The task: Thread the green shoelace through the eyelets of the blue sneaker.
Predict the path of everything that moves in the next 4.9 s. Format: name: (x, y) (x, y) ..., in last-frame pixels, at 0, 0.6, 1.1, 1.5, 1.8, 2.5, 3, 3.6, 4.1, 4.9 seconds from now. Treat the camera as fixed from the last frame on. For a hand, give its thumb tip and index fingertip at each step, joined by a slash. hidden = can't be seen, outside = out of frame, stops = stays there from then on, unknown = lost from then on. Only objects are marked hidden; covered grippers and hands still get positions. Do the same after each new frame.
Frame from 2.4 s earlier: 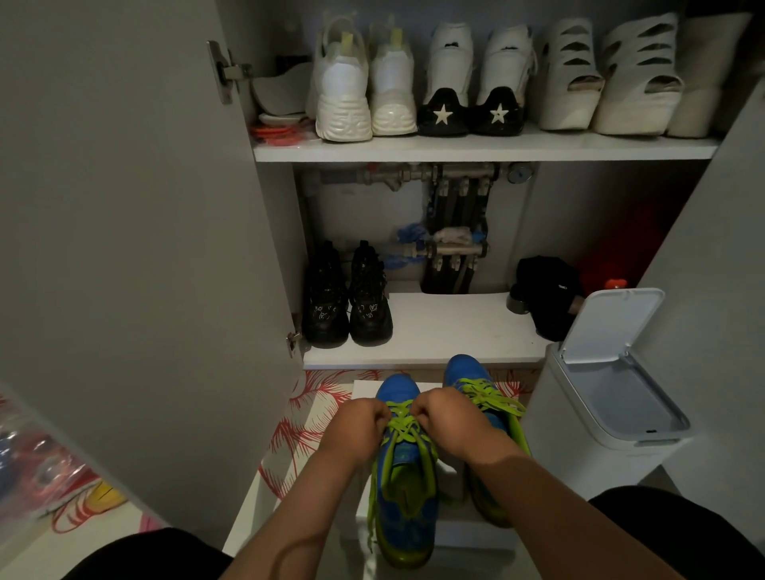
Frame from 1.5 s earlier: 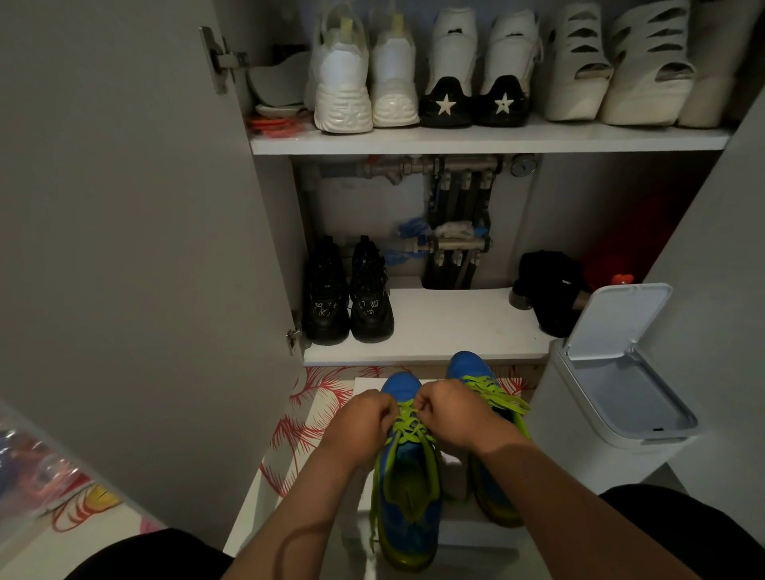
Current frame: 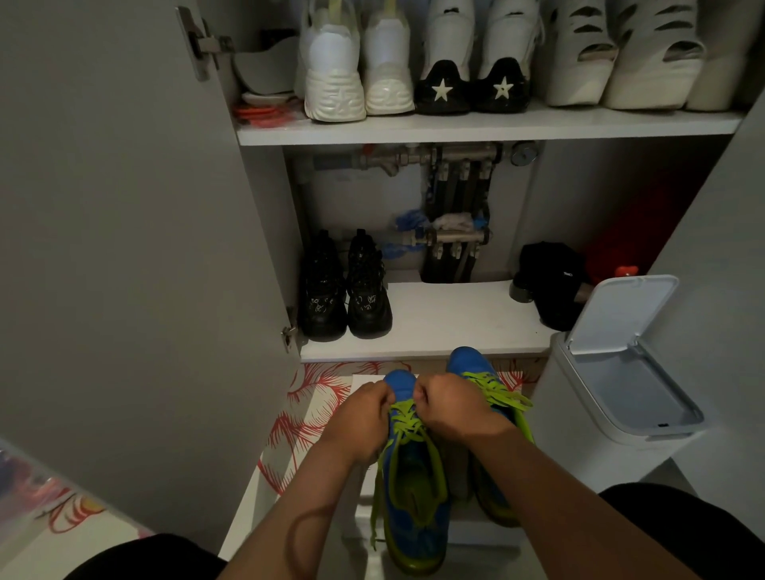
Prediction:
left hand: (386, 402)/(390, 407) (380, 406)/(391, 390) (376, 395)/(378, 401) (387, 410)/(390, 417) (382, 418)/(383, 404) (389, 413)/(389, 421) (384, 409)/(385, 416) (398, 419)/(390, 424) (391, 414)/(396, 425) (388, 429)/(389, 428)
right hand: (423, 395)/(419, 393) (419, 388)/(418, 389) (420, 382)/(426, 388) (431, 405)/(431, 413) (422, 393)/(421, 392) (426, 403)/(424, 411) (427, 400)/(430, 411) (423, 402)/(423, 410) (433, 408)/(421, 415) (435, 420)/(423, 415)

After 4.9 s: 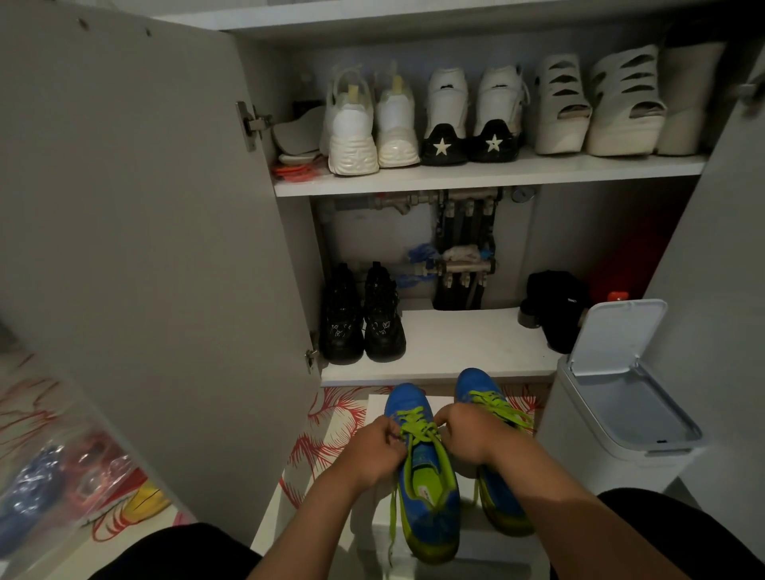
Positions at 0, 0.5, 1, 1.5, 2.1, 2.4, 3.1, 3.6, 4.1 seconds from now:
left hand: (400, 439)/(401, 438) (399, 437)/(395, 433) (408, 460)/(404, 441) (416, 440)/(406, 423) (416, 442)/(403, 428) (401, 439)/(398, 423) (377, 467)/(373, 473) (363, 438)/(361, 453) (394, 379)/(396, 369)
right hand: (442, 433)/(433, 429) (452, 428)/(440, 413) (437, 447)/(438, 435) (437, 433)/(430, 413) (443, 438)/(438, 422) (432, 436)/(434, 421) (472, 455)/(455, 426) (480, 419)/(485, 423) (422, 372)/(437, 363)

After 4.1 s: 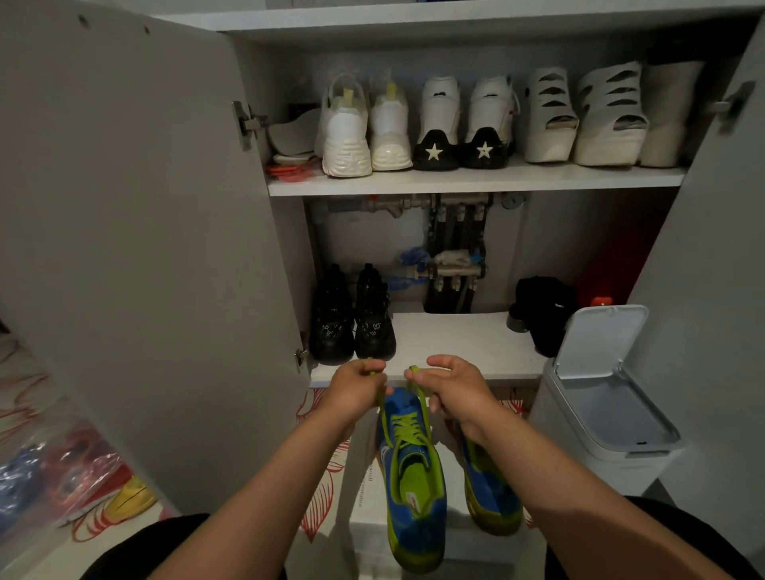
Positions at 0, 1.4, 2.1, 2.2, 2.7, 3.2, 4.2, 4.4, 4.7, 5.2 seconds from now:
left hand: (381, 379)/(383, 369) (388, 367)/(393, 346) (393, 378)/(403, 375) (379, 379)/(389, 379) (365, 400)/(346, 415) (389, 431)/(388, 436) (374, 428)/(366, 441) (381, 397)/(365, 412) (397, 378)/(399, 390) (420, 409)/(418, 417)
right hand: (409, 371)/(423, 363) (392, 350)/(400, 383) (394, 372)/(391, 381) (392, 373)/(394, 388) (454, 421)/(466, 417) (439, 411)/(440, 405) (455, 436)/(440, 439) (423, 410)/(419, 414) (403, 395)/(410, 406) (410, 391)/(407, 395)

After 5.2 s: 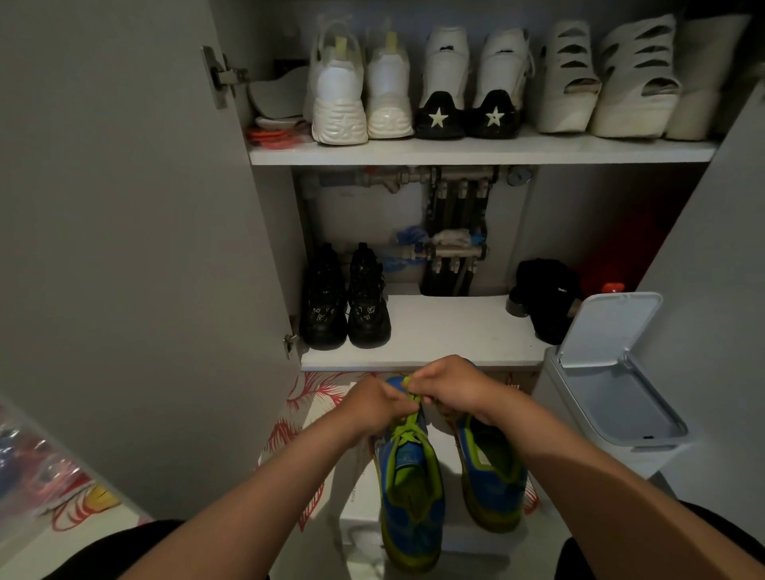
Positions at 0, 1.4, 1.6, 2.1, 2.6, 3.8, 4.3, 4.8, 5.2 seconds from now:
blue sneaker with green trim: (409, 471) (409, 471) (409, 471) (409, 471) (409, 471) (400, 447) (412, 438) (419, 395) (424, 342)
blue sneaker with green trim: (488, 447) (488, 447) (488, 447) (488, 447) (488, 447) (473, 450) (471, 451) (473, 404) (469, 345)
green shoelace: (408, 421) (407, 418) (407, 419) (404, 423) (405, 426) (409, 405) (417, 396) (421, 356) (427, 309)
left hand: (419, 403)/(416, 411) (397, 414)/(390, 423) (400, 412)/(398, 421) (399, 406)/(387, 424) (386, 420)/(379, 441) (386, 415)/(389, 412) (410, 438)/(404, 405) (417, 393)/(418, 370) (421, 337)/(424, 323)
right hand: (409, 384)/(405, 388) (426, 413)/(418, 399) (418, 405)/(413, 396) (414, 421)/(420, 428) (435, 428)/(431, 431) (488, 455)/(469, 398) (477, 465)/(478, 393) (488, 403)/(479, 356) (481, 343)/(476, 313)

